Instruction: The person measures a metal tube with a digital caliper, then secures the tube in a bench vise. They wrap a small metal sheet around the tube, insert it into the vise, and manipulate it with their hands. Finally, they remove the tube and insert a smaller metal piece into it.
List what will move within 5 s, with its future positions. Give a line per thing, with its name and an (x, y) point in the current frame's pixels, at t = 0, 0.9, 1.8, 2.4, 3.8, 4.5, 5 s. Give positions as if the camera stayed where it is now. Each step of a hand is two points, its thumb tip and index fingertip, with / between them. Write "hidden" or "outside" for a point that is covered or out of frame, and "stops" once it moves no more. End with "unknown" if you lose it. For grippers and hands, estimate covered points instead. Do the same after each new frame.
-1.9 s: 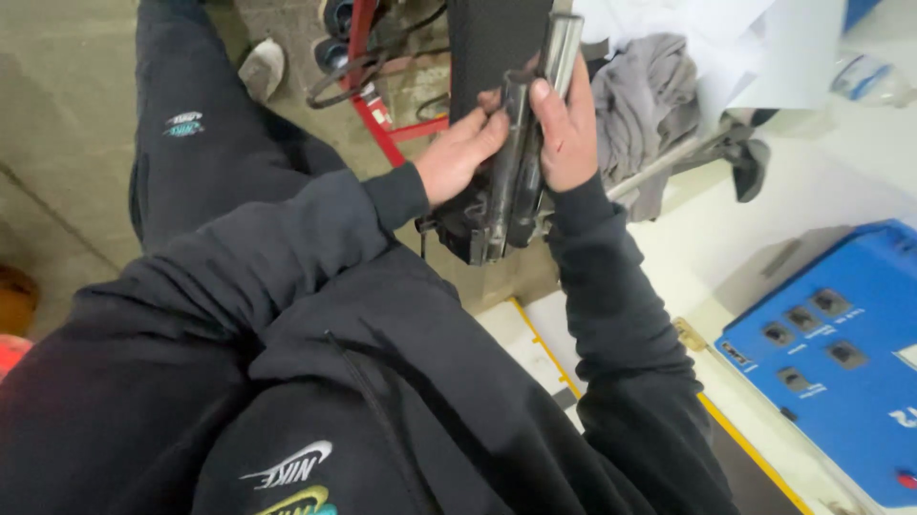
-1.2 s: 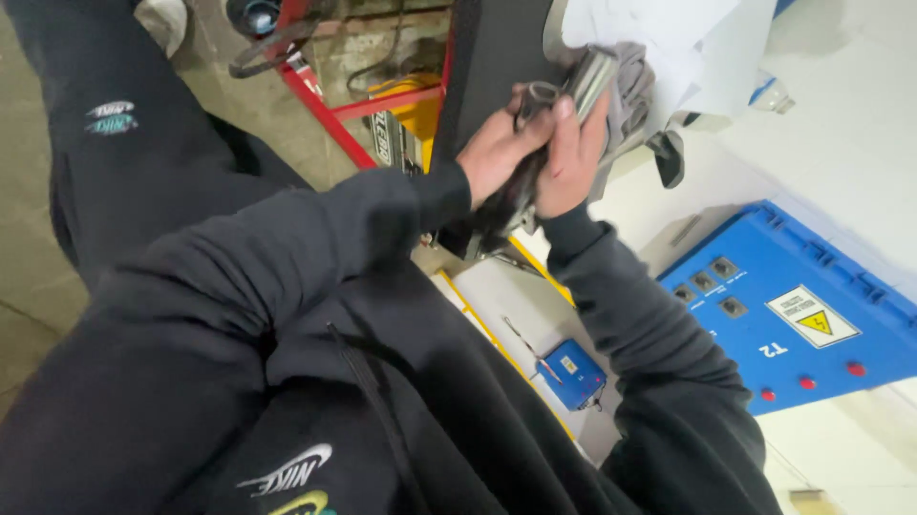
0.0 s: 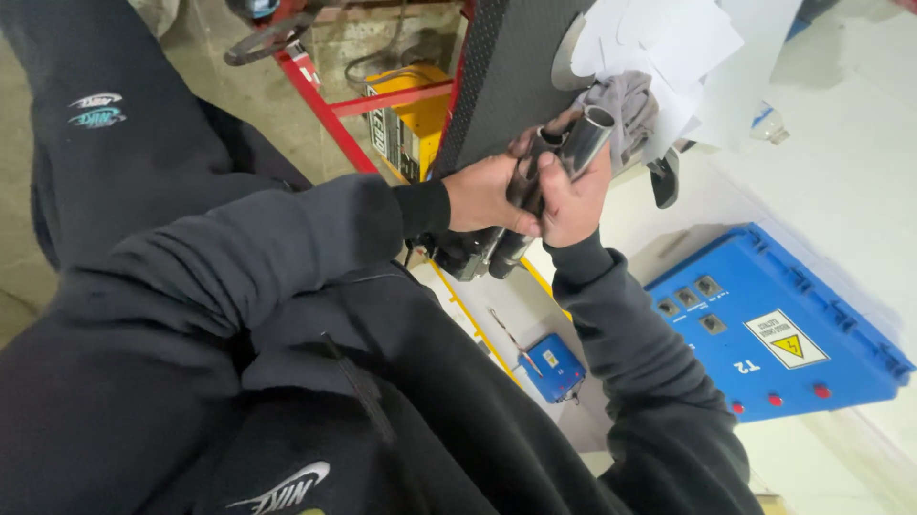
shiny steel tube: (553, 186) (562, 180) (568, 179) (600, 184) (552, 193) (560, 178) (571, 183)
small curled metal sheet sleeve: (536, 157) (538, 157) (538, 157) (519, 142) (532, 153) stops
left hand: (538, 232)/(559, 188) (549, 230)/(556, 171) (556, 226)/(553, 168) (515, 185)/(527, 147) (549, 230)/(531, 127) (561, 223)/(535, 131) (557, 223)/(531, 135)
right hand: (547, 157)/(555, 130) (567, 161)/(564, 121) (579, 164)/(564, 130) (666, 151)/(624, 135) (561, 156)/(568, 121) (557, 155)/(548, 96) (588, 160)/(540, 120)

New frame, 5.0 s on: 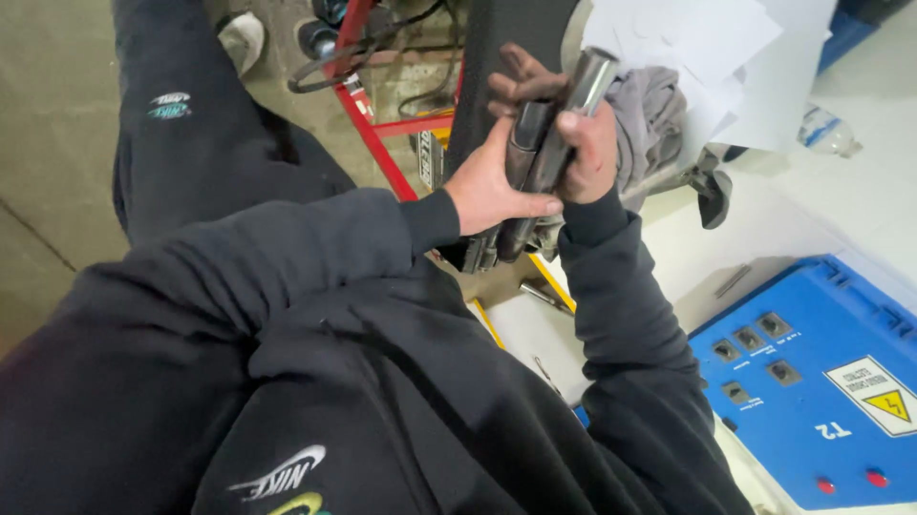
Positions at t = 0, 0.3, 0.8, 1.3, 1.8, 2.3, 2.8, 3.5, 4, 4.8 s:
shiny steel tube: (556, 152) (546, 161) (542, 165) (538, 165) (548, 170) (532, 172) (536, 166) (547, 175) (526, 171) (534, 164)
small curled metal sheet sleeve: (529, 129) (526, 127) (528, 128) (523, 130) (529, 139) (525, 129) (522, 131) (508, 171) stops
left hand: (554, 210)/(531, 124) (555, 213)/(539, 120) (542, 219)/(537, 119) (535, 224)/(528, 121) (548, 217)/(536, 125) (538, 220)/(539, 123) (547, 219)/(536, 125) (542, 217)/(528, 122) (538, 218)/(523, 107) (557, 210)/(511, 120)
right hand: (567, 121)/(523, 89) (552, 129)/(526, 73) (542, 133)/(533, 88) (532, 129)/(535, 93) (551, 135)/(545, 99) (541, 133)/(535, 87) (542, 137)/(530, 84) (579, 134)/(542, 92) (513, 140)/(549, 79) (556, 145)/(550, 64)

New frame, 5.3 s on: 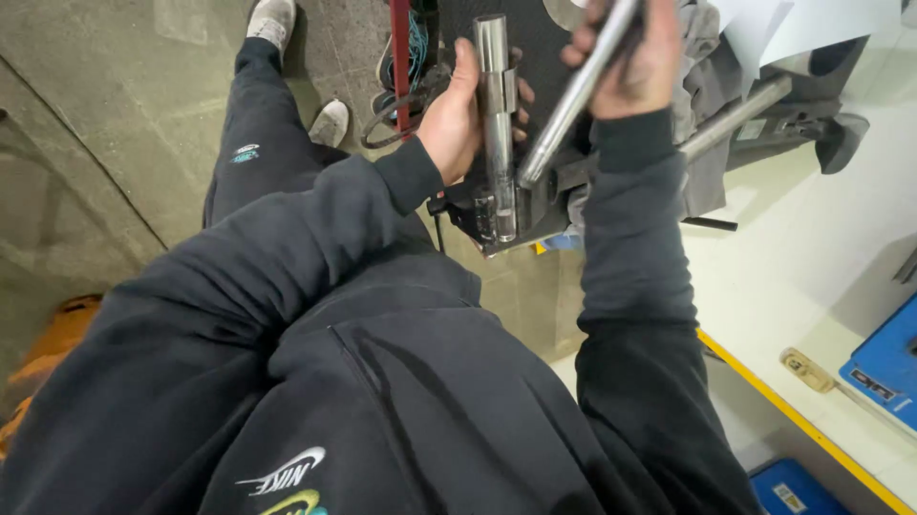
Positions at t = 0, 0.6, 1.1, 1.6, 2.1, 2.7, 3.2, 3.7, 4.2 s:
shiny steel tube: (582, 83) (629, 56) (560, 105) (553, 91) (554, 102) stops
small curled metal sheet sleeve: (497, 92) (498, 92) outside outside (589, 33) (590, 167) (539, 165) (502, 151) (545, 143)
left hand: (459, 47)/(522, 67) (485, 77)/(515, 55) outside (530, 2)/outside (572, 91)/(605, 7) (527, 206)/(706, 121) (512, 192)/(683, 120) (462, 166)/(635, 95) (441, 194)/(756, 44)
right hand: outside/(616, 2) (611, 48)/(636, 27) (534, 91)/(557, 46) (534, 91)/(582, 43) (522, 73)/outside (529, 199)/(632, 148) (474, 194)/(570, 150) (439, 177)/(556, 138) (464, 203)/(574, 143)

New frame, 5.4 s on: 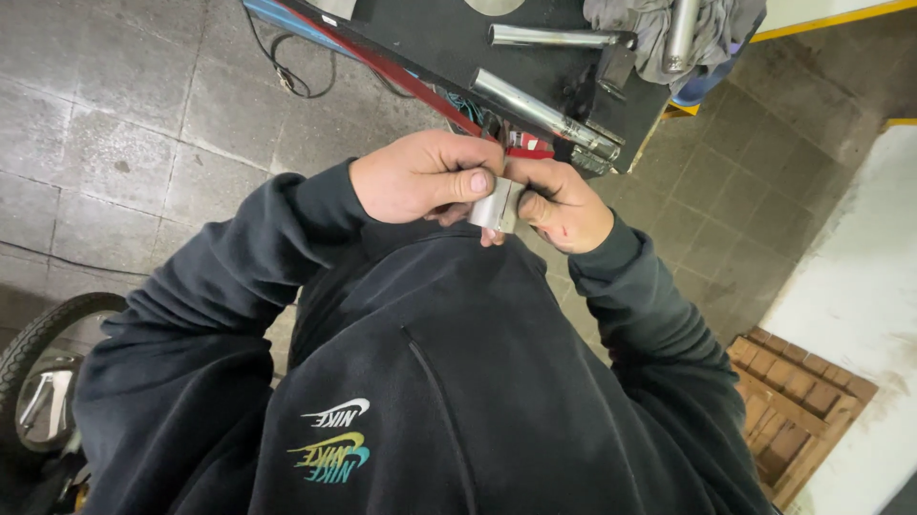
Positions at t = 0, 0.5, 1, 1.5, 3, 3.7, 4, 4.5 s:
small curled metal sheet sleeve: (496, 205) (491, 205) (495, 193) (492, 192) (488, 159) (482, 147) (462, 140) (447, 83)
left hand: (489, 179)/(480, 202) (487, 181)/(478, 202) (494, 166)/(479, 192) (488, 162)/(485, 191) (482, 121)/(493, 159) (473, 110)/(480, 147) (460, 143)/(462, 115) (436, 96)/(438, 54)
right hand: (530, 207)/(486, 202) (526, 207)/(479, 194) (531, 195)/(483, 185) (525, 191)/(487, 188) (525, 145)/(499, 168) (516, 127)/(492, 149) (479, 149)/(479, 142) (492, 148)/(490, 135)

